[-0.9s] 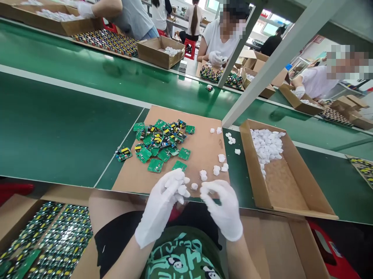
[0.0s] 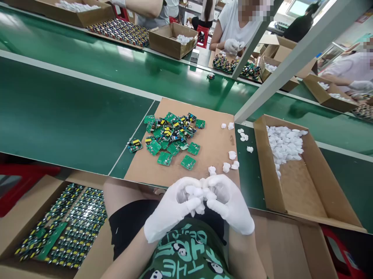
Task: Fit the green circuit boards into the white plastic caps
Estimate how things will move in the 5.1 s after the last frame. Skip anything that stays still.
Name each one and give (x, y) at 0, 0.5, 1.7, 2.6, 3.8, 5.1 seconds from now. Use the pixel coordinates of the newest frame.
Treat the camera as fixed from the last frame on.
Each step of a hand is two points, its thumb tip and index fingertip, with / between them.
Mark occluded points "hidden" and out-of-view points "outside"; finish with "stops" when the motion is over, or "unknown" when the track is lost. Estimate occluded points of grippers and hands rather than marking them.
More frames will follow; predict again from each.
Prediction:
first handful of white plastic caps: (197, 198) (204, 199) (203, 198) (200, 188) (206, 193) (213, 155)
white plastic cap: (209, 191) (219, 193) (212, 195) (219, 184) stops
left hand: (204, 195)/(200, 189) (212, 198)/(211, 191) (212, 198)/(208, 194) (202, 183)/(206, 181) (208, 187)/(210, 183) (217, 156)/(221, 147)
right hand: (207, 199)/(211, 189) (224, 188)/(224, 187) (210, 196)/(203, 185) (239, 192)/(234, 182) (212, 192)/(207, 184) (227, 124)/(229, 121)

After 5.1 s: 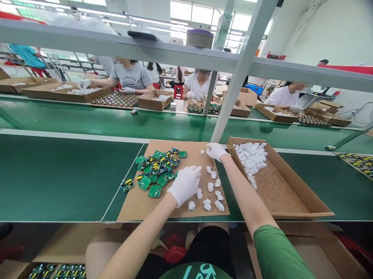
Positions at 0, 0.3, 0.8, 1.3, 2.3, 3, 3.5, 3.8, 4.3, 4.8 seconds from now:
second handful of white plastic caps: hidden hidden hidden hidden hidden (251, 172) (259, 167) (193, 196) (176, 206) (166, 205)
small white plastic cap: (202, 152) (202, 152) (201, 152) (198, 172) hidden hidden hidden hidden hidden hidden
left hand: (198, 177)/(201, 169) (179, 189)/(182, 176) (161, 217)/(162, 202) (151, 223)/(152, 208) (176, 197)/(177, 189) (181, 188)/(179, 183) (195, 196)/(196, 189) (188, 186)/(197, 190) (172, 198)/(178, 194) (161, 191)/(167, 187)
right hand: (205, 150)/(206, 147) (208, 155)/(209, 152) (198, 152)/(199, 148) (197, 174)/(195, 175) (255, 181)/(255, 176) (248, 186)/(245, 175) (253, 166)/(255, 167) (190, 200)/(186, 185) (177, 209)/(177, 206) (204, 172)/(206, 166)

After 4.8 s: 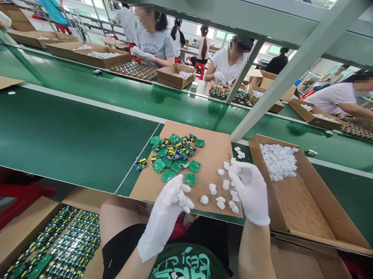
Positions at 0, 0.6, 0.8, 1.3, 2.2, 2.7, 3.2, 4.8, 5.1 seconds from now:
second handful of white plastic caps: (182, 198) (182, 224) (181, 225) (189, 238) (188, 229) (188, 216) (181, 202) (159, 201) (153, 202)
left hand: (180, 183)/(183, 178) (189, 194)/(197, 208) (187, 196)/(193, 228) (198, 210)/(205, 238) (189, 200)/(198, 215) (191, 202)/(197, 204) (183, 192)/(183, 181) (133, 198)/(145, 177) (157, 187)/(162, 187)
right hand: (228, 171)/(231, 164) (192, 203)/(184, 189) (188, 201)/(182, 192) (196, 207)/(194, 199) (193, 210)/(185, 208) (195, 202)/(194, 195) (209, 177)/(210, 172) unknown

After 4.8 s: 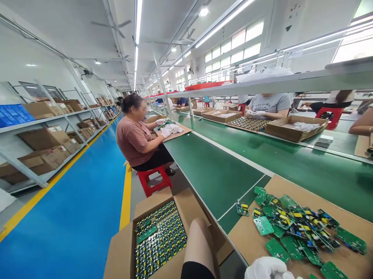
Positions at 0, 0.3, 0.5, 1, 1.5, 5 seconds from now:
second handful of white plastic caps: (279, 274) (267, 266) outside outside outside hidden
left hand: (255, 241)/(256, 226) (278, 252)/(277, 258) (296, 277)/(286, 258) outside outside unknown

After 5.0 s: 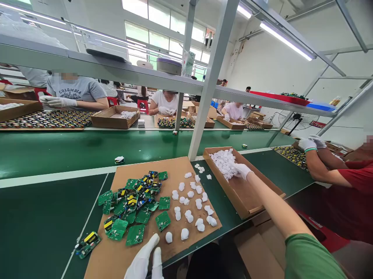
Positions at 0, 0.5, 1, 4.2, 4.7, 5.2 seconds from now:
third handful of white plastic caps: (234, 170) (234, 172) hidden (185, 240) (192, 241) outside

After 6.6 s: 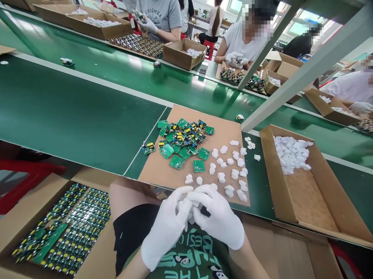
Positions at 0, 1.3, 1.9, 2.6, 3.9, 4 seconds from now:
third handful of white plastic caps: (190, 211) (179, 203) (185, 202) (190, 209) (177, 200) (175, 197)
left hand: (191, 196)/(194, 192) (181, 192)/(183, 190) (187, 191)/(189, 189) (190, 190)/(192, 178) (179, 189)/(182, 187) (175, 186)/(178, 183)
right hand: (199, 203)/(188, 202) (214, 190)/(211, 183) (205, 187)/(206, 185) (195, 210)/(188, 199) (208, 179)/(208, 172) (206, 181)/(202, 172)

